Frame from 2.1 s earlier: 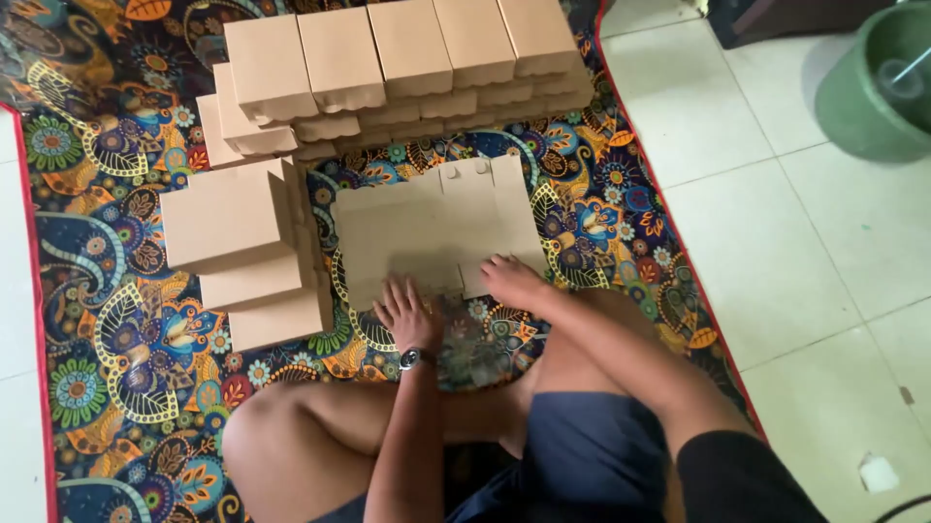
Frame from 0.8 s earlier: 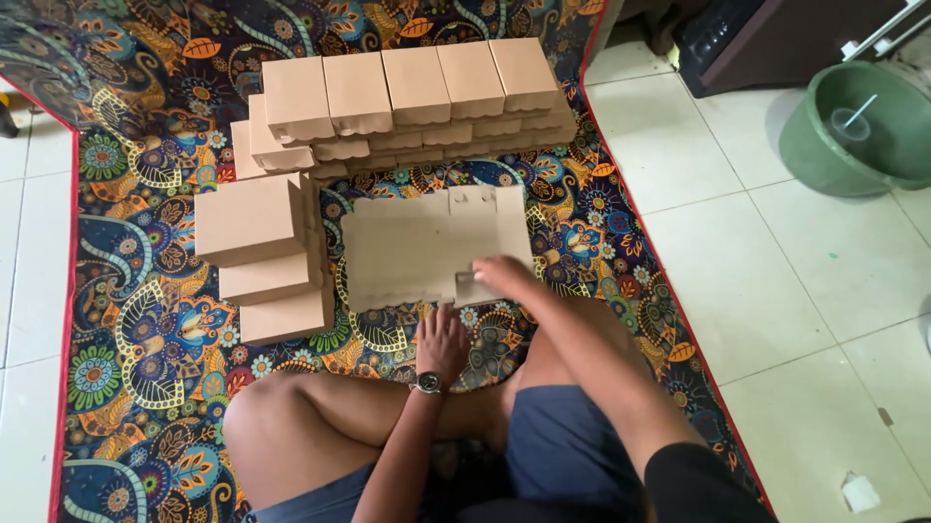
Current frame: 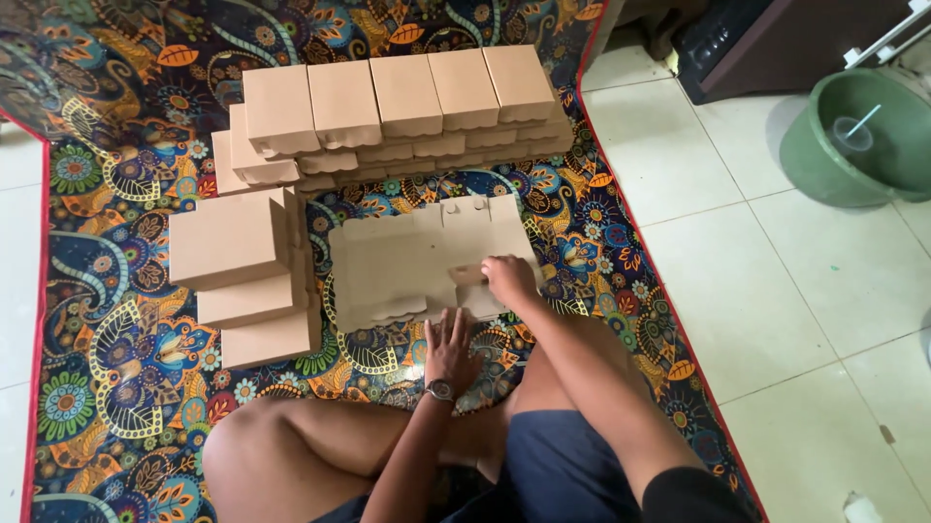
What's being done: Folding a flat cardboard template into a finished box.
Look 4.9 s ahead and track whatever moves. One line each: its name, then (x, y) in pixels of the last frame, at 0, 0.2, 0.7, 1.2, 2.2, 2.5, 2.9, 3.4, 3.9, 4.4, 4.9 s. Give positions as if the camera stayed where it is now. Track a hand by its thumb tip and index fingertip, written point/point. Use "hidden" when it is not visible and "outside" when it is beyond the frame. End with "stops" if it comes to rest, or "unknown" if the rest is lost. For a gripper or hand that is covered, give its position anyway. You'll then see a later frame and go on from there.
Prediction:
brown cardboard box template: (433, 260) (438, 249) (474, 239) (434, 278) (419, 264) (419, 261) (420, 253) (416, 259) stops
left hand: (483, 354)/(469, 319) (486, 353)/(471, 319) (486, 351)/(474, 317) (410, 309)/(400, 308) (412, 314)/(406, 317) (429, 330)/(427, 310) (463, 327)/(451, 296) (457, 338)/(451, 305) (456, 339)/(450, 306) (419, 315)/(413, 295) (423, 317)/(411, 290)
right hand: (486, 270)/(487, 274) (493, 257)/(490, 256) (529, 246)/(524, 249) (431, 319)/(431, 307) (481, 303)/(476, 290) (471, 322)/(461, 304) (473, 319)/(459, 313) (475, 289)/(462, 274) (498, 380)/(504, 375) (442, 349)/(440, 334) (455, 339)/(458, 337)

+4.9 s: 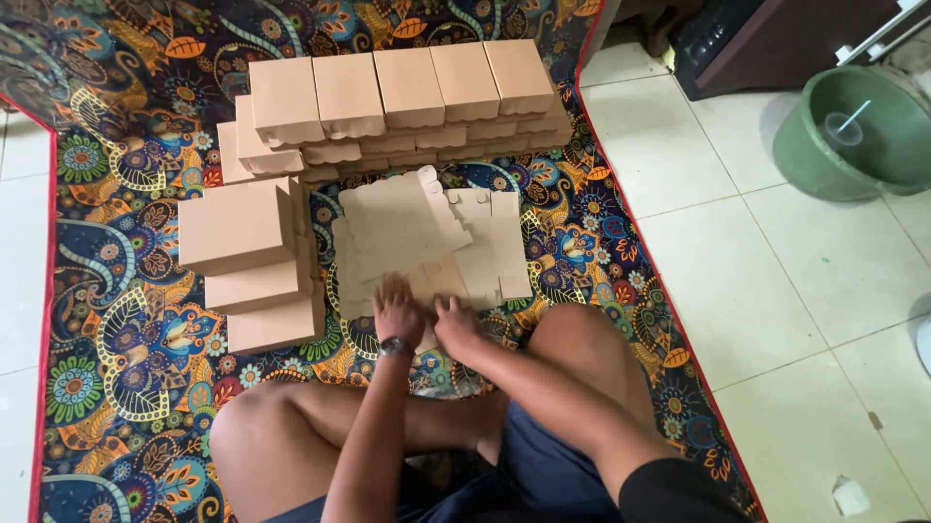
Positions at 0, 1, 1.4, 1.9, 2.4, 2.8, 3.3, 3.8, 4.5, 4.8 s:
brown cardboard box template: (406, 247) (440, 265) (438, 262) (446, 258) (444, 261) (442, 294) (436, 303) (436, 309) (438, 309) (434, 302)
left hand: (417, 305)/(405, 278) (449, 384)/(430, 364) (400, 319)/(396, 328) (409, 264)/(405, 264) (455, 297)/(422, 262) (413, 300)/(415, 303) (407, 282)/(382, 272) (405, 281)/(405, 278) (399, 277)/(408, 261) (399, 274)/(377, 252)
right hand: (449, 327)/(451, 325) (425, 316)/(444, 305) (479, 268)/(483, 258) (489, 271)/(470, 257) (473, 278)/(470, 273) (487, 287)/(476, 288) (483, 273)/(480, 259) (463, 272)/(454, 256) (473, 260)/(462, 259) (472, 267)/(464, 252)

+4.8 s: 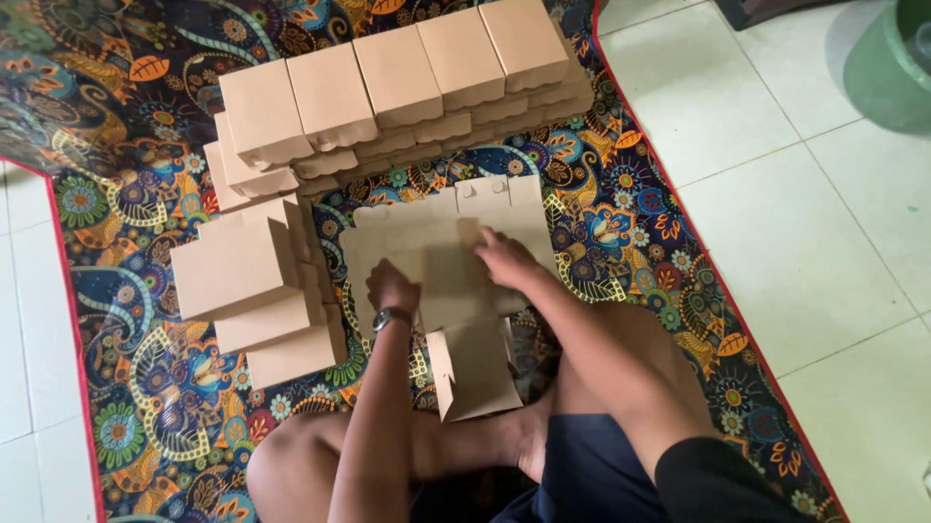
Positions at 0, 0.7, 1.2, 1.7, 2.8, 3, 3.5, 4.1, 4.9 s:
left hand: (420, 288)/(394, 269) (412, 270)/(412, 257) (402, 266)/(399, 247) (397, 258)/(404, 245) (450, 317)/(424, 255) (433, 332)/(426, 263) (414, 272)/(418, 250) (429, 295)/(435, 290) (429, 292)/(429, 275)
right hand: (494, 271)/(483, 255) (486, 262)/(470, 249) (484, 252)/(487, 215) (497, 233)/(476, 220) (501, 299)/(478, 240) (511, 301)/(477, 241) (484, 250)/(477, 243) (478, 284)/(471, 279) (500, 278)/(491, 269)

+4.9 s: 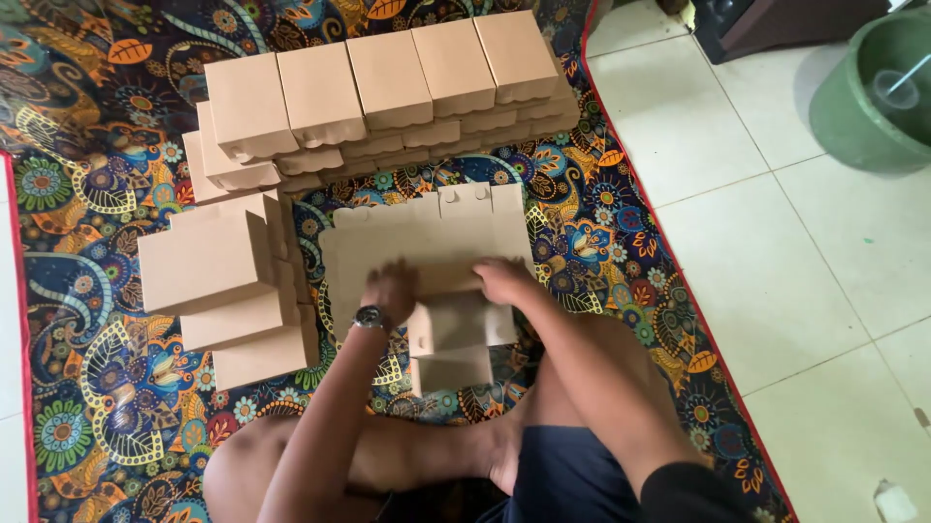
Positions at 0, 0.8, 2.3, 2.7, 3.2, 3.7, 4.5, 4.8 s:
brown cardboard box template: (451, 320) (440, 310) (442, 323) (429, 289) (423, 270) (418, 263) (420, 263) (412, 260)
left hand: (412, 292)/(413, 275) (474, 328)/(419, 301) (471, 317)/(438, 303) (466, 381)/(438, 320) (440, 362)/(434, 332) (424, 338)/(411, 305) (425, 336)/(414, 308) (401, 322)/(366, 300)
right hand: (485, 282)/(476, 272) (470, 291)/(463, 287) (491, 368)/(461, 313) (484, 281)/(493, 258) (503, 345)/(487, 307) (465, 306)/(468, 281) (475, 323)/(458, 291) (463, 295)/(456, 289)

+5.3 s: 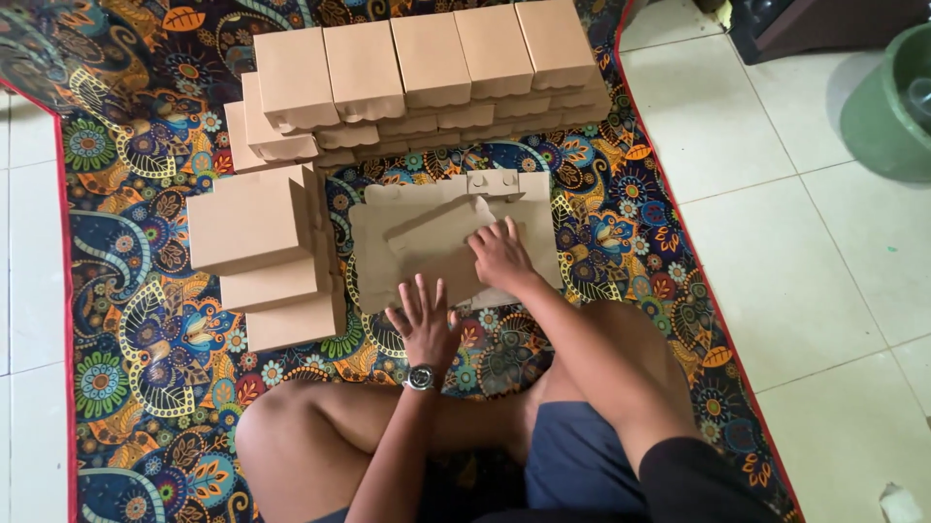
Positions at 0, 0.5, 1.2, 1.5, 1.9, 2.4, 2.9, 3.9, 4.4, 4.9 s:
brown cardboard box template: (436, 259) (427, 253) (457, 231) (481, 249) (492, 252) (486, 252) (486, 249) (479, 260) (457, 269) (441, 264)
left hand: (454, 317)/(441, 282) (456, 315)/(437, 288) (388, 300)/(421, 302) (420, 307)/(425, 311) (436, 307)/(438, 310) (452, 314)/(452, 325) (455, 316)/(455, 323) (438, 324)/(434, 323) (411, 324)/(403, 315) (408, 329)/(398, 315)
right hand: (481, 256)/(474, 242) (461, 290)/(463, 249) (498, 278)/(498, 285) (474, 332)/(487, 307) (459, 322)/(464, 325) (467, 317)/(470, 317) (461, 311)/(457, 309) (478, 301)/(476, 294) (511, 300)/(507, 275) (504, 283)/(514, 259)

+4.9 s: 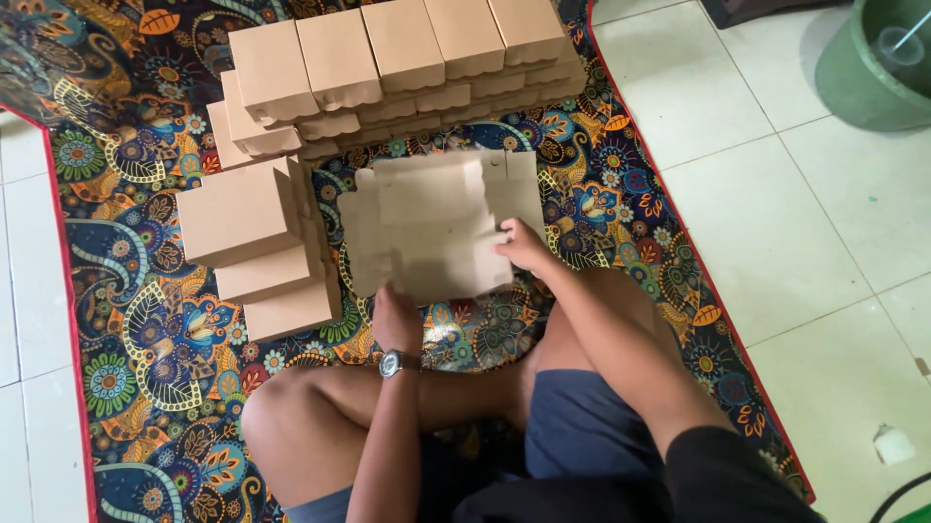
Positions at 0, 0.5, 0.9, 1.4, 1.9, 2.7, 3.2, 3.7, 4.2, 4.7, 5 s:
brown cardboard box template: (431, 232) (434, 226) (418, 229) (414, 229) (411, 230) (412, 224) (412, 229) (425, 234) (442, 256) (463, 265) (461, 267)
left hand: (401, 297)/(391, 284) (459, 304)/(464, 274) (483, 301)/(459, 286) (451, 282)/(444, 280) (461, 300)/(453, 265) (460, 290)/(454, 265) (467, 302)/(462, 273) (409, 279)/(372, 265) (486, 306)/(454, 263) (435, 289)/(440, 285) (432, 288)/(436, 289)
right hand: (493, 247)/(503, 225) (498, 255)/(504, 224) (472, 255)/(481, 238) (468, 278)/(475, 255) (460, 284)/(473, 257) (469, 277)/(471, 256) (464, 285)/(472, 260) (487, 279)/(489, 265) (447, 247)/(459, 232) (457, 271)/(455, 265) (448, 280)/(448, 275)

